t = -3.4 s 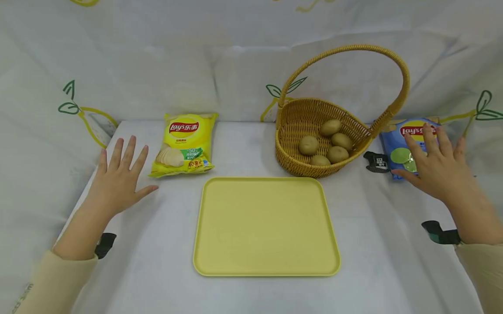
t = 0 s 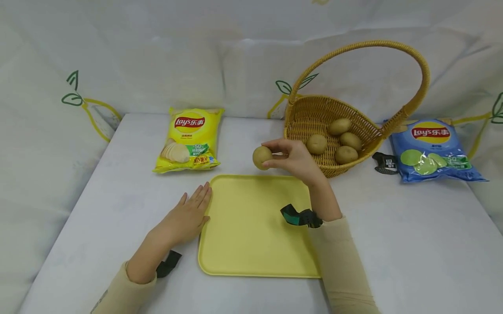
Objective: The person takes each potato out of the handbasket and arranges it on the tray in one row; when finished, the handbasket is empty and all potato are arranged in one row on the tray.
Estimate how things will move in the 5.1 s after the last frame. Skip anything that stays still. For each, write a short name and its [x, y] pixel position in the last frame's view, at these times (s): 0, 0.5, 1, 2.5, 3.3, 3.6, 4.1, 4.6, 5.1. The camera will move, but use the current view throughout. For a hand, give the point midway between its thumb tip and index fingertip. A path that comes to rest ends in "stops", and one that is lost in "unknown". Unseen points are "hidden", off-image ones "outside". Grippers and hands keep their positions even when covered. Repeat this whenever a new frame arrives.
small round potato: [263, 157] [228, 174] [221, 183] stops
brown potato with dark spot: [346, 154] [346, 154] [346, 154] [346, 154] [346, 154] [346, 155] [343, 153] [343, 146] [345, 140]
right hand: [268, 155] [232, 172] [232, 182] [337, 142] [352, 147] [352, 153] [349, 151] [354, 143] [354, 138]

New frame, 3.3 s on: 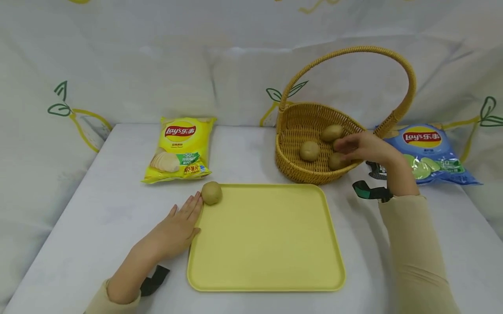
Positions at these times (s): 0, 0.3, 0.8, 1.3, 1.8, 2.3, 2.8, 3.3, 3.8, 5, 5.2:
brown potato with dark spot: [338, 160] [337, 160] [335, 158] [334, 151] [335, 145] [317, 148] [283, 160] [254, 169] [237, 182] [231, 191] [232, 191]
right hand: [344, 152] [344, 159] [342, 156] [345, 148] [345, 143] [327, 145] [293, 158] [263, 168] [243, 180] [236, 190] [238, 189]

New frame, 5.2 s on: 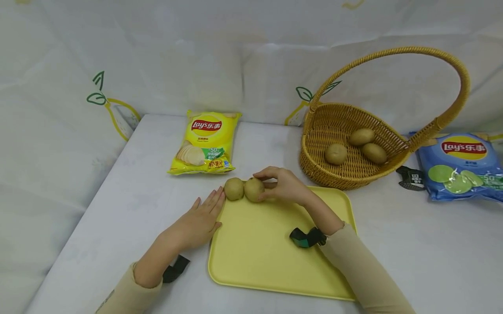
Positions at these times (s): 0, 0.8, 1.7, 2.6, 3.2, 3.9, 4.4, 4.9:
large round potato: [336, 154] [336, 154] [336, 154] [336, 154] [334, 161] [337, 157] [341, 147] [348, 139]
right hand: [261, 188] [279, 175] [358, 145] [348, 146] [340, 158] [341, 154] [346, 145] [354, 137]

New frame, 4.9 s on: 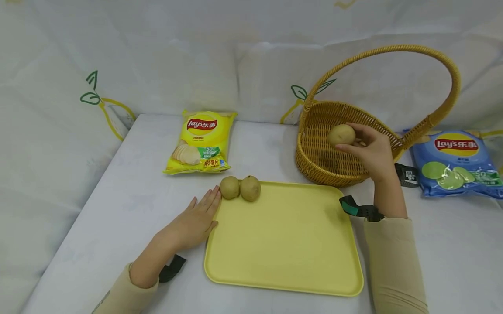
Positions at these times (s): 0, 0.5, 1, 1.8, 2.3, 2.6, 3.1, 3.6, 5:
large round potato: [342, 137] [330, 138] [300, 152] [271, 185] [270, 191] stops
right hand: [348, 135] [337, 137] [306, 152] [274, 187] [275, 191] [275, 189] [277, 186] [277, 184] [360, 143]

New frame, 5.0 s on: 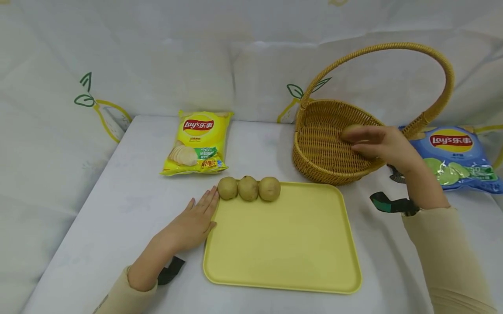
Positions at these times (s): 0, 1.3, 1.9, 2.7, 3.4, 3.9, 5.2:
oval brown potato: [365, 148] [363, 148] [354, 152] [351, 149] [347, 146] [342, 146] [302, 195]
right hand: [357, 141] [368, 143] [362, 147] [358, 145] [356, 143] [351, 144] [308, 194]

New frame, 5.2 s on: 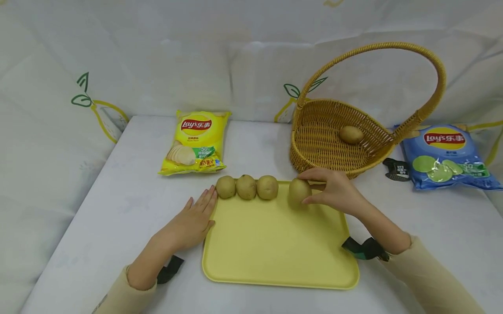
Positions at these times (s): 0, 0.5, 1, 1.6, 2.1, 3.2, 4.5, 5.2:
oval brown potato: [299, 193] [290, 194] stops
oblong brown potato: [351, 134] [351, 134] [351, 134] [351, 134] [351, 134] [351, 134] [347, 135] [340, 143]
right hand: [305, 192] [298, 191] [295, 189] [302, 190] [330, 168] [362, 130] [353, 134] [344, 140]

